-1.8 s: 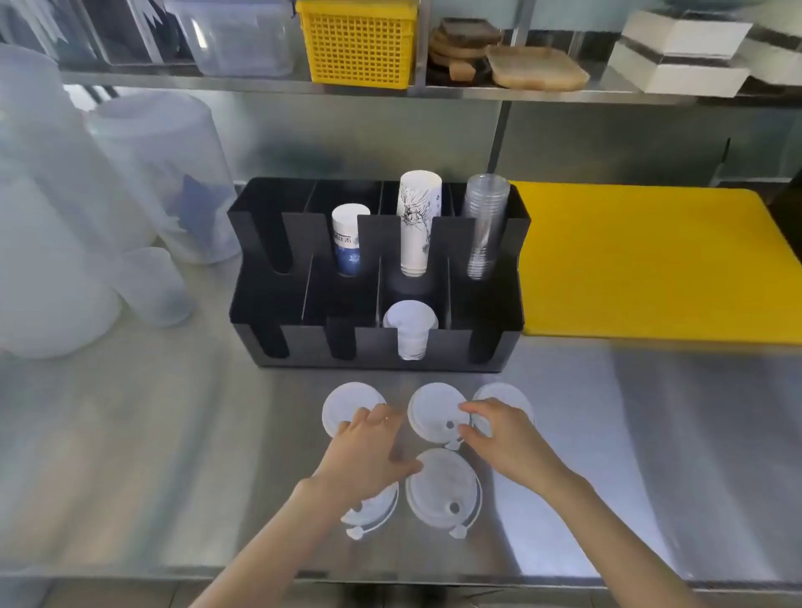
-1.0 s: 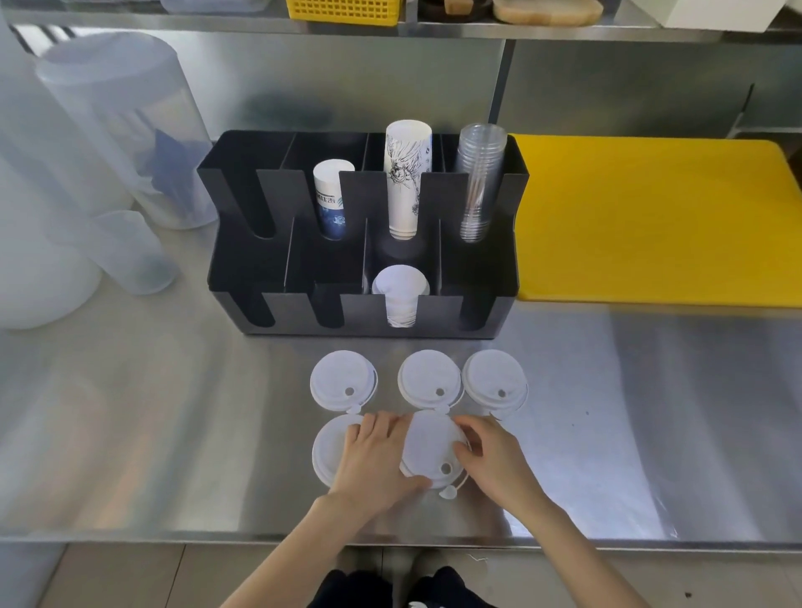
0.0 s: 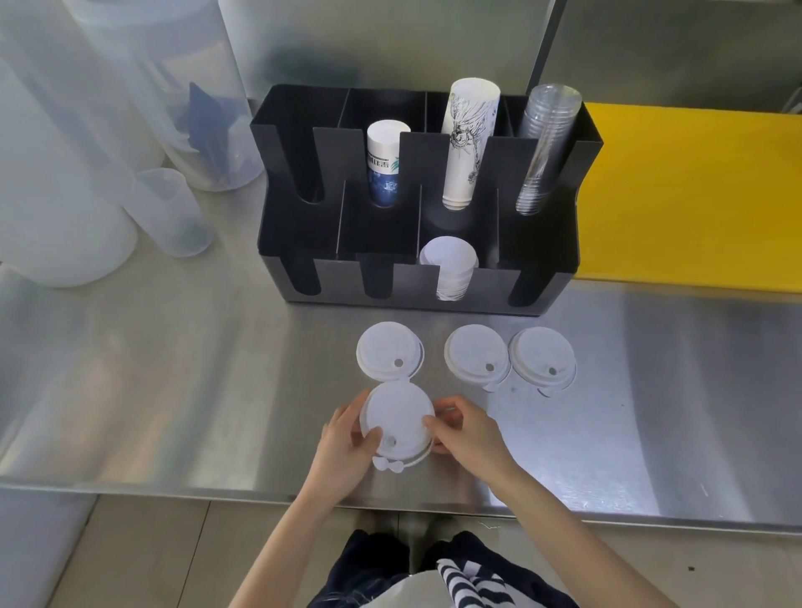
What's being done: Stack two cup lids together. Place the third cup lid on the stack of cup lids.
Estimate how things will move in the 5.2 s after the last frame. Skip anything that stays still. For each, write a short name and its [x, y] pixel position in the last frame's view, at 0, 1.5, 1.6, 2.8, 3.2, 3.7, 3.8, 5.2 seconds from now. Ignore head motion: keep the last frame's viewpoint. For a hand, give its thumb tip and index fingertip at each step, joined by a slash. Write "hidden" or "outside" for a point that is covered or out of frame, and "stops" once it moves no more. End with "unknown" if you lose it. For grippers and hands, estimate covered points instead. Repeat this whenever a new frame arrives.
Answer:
white plastic cup lid: [397, 419] [415, 425] [420, 426] [425, 436] [425, 436] [425, 436] [425, 436] hidden
white plastic cup lid: [390, 351] [390, 351] [390, 351] [390, 348] [408, 360] [423, 404] [425, 413] [425, 430]
white plastic cup lid: [397, 438] [417, 438] [421, 439] [425, 436] [425, 436] hidden hidden hidden
left hand: [375, 429]/[380, 387] [393, 434]/[389, 406] [399, 435]/[391, 404] [403, 364]/[365, 318] [412, 384]/[390, 323] [414, 423]/[400, 381] [405, 420]/[399, 389] [473, 377]/[455, 322]
right hand: [424, 415]/[429, 408] [442, 408]/[439, 400] [447, 409]/[443, 401] [409, 347]/[412, 326] [428, 344]/[432, 334] [447, 394]/[448, 386] [448, 401]/[449, 393] [492, 364]/[500, 340]

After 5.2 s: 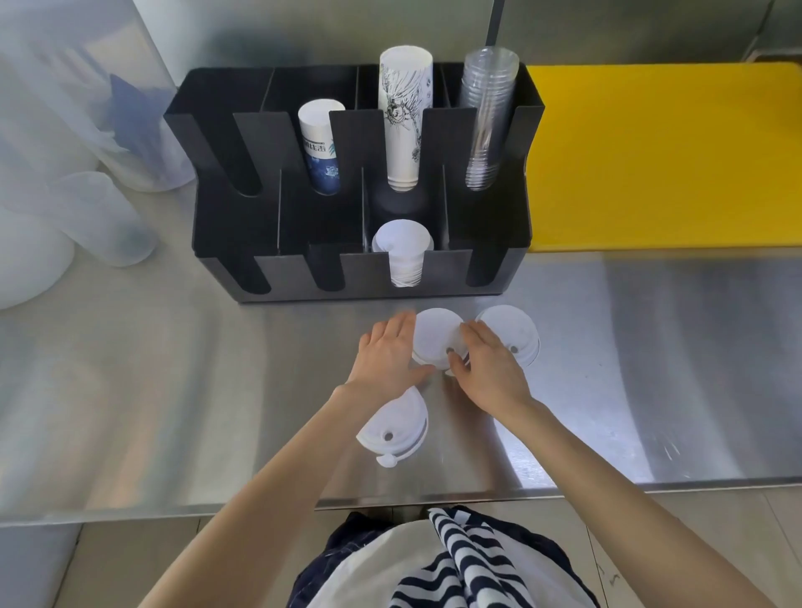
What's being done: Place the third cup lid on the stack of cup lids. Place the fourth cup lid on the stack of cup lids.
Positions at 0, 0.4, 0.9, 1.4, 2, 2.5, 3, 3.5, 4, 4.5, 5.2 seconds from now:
white plastic cup lid: [437, 336] [437, 334] [419, 342] [385, 401] [388, 410] [394, 412] [394, 412] [394, 412] [394, 412] [394, 412] hidden
white plastic cup lid: [508, 332] [508, 332] [508, 332] [508, 332] [508, 332] [508, 332] [500, 336] [493, 330] [423, 362] [390, 393] [389, 397]
left hand: [434, 363]/[413, 308] [446, 358]/[423, 306] [418, 370]/[400, 306] [379, 430]/[360, 376] [383, 439]/[361, 383] [398, 394]/[369, 344] [467, 336]/[443, 348] [472, 333]/[464, 332] [391, 360]/[398, 329] [360, 391]/[370, 359] [367, 405]/[365, 370]
right hand: [452, 348]/[461, 323] [452, 347]/[453, 328] [443, 335]/[441, 319] [410, 391]/[413, 376] [411, 403]/[414, 384] [441, 376]/[444, 350] [515, 340]/[523, 318] [513, 333]/[514, 313] [452, 359]/[453, 347] [419, 392]/[421, 377] [418, 389]/[416, 372]

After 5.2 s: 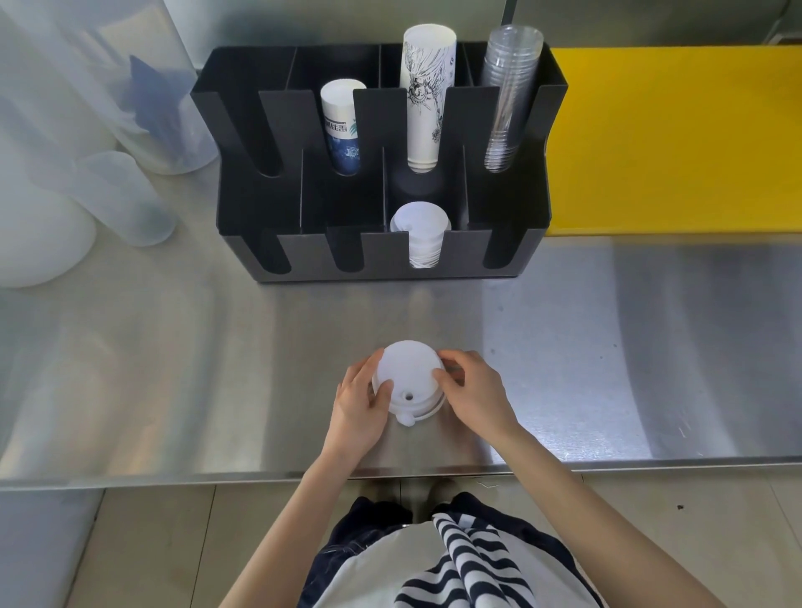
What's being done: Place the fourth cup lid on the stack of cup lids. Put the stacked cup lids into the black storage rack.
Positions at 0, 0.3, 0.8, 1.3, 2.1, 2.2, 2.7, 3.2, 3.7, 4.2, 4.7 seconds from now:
white plastic cup lid: [409, 374] [407, 371] [410, 372] [404, 364] [411, 258] [413, 244] [409, 186] [412, 176] [428, 189] [426, 208] [425, 205]
left hand: [386, 381]/[384, 348] [384, 377]/[378, 373] [385, 370]/[384, 364] [378, 368]/[378, 357] [422, 304]/[374, 225] [426, 290]/[383, 212] [425, 232]/[377, 164] [419, 205]/[383, 156] [427, 214]/[400, 162] [422, 230]/[407, 186] [419, 234]/[403, 183]
right hand: [437, 366]/[434, 351] [436, 368]/[438, 366] [439, 370]/[435, 367] [435, 363]/[432, 360] [440, 256]/[441, 250] [440, 244]/[441, 237] [422, 234]/[411, 240] [424, 219]/[410, 228] [426, 233]/[417, 235] [427, 249]/[419, 257] [426, 248]/[429, 284]

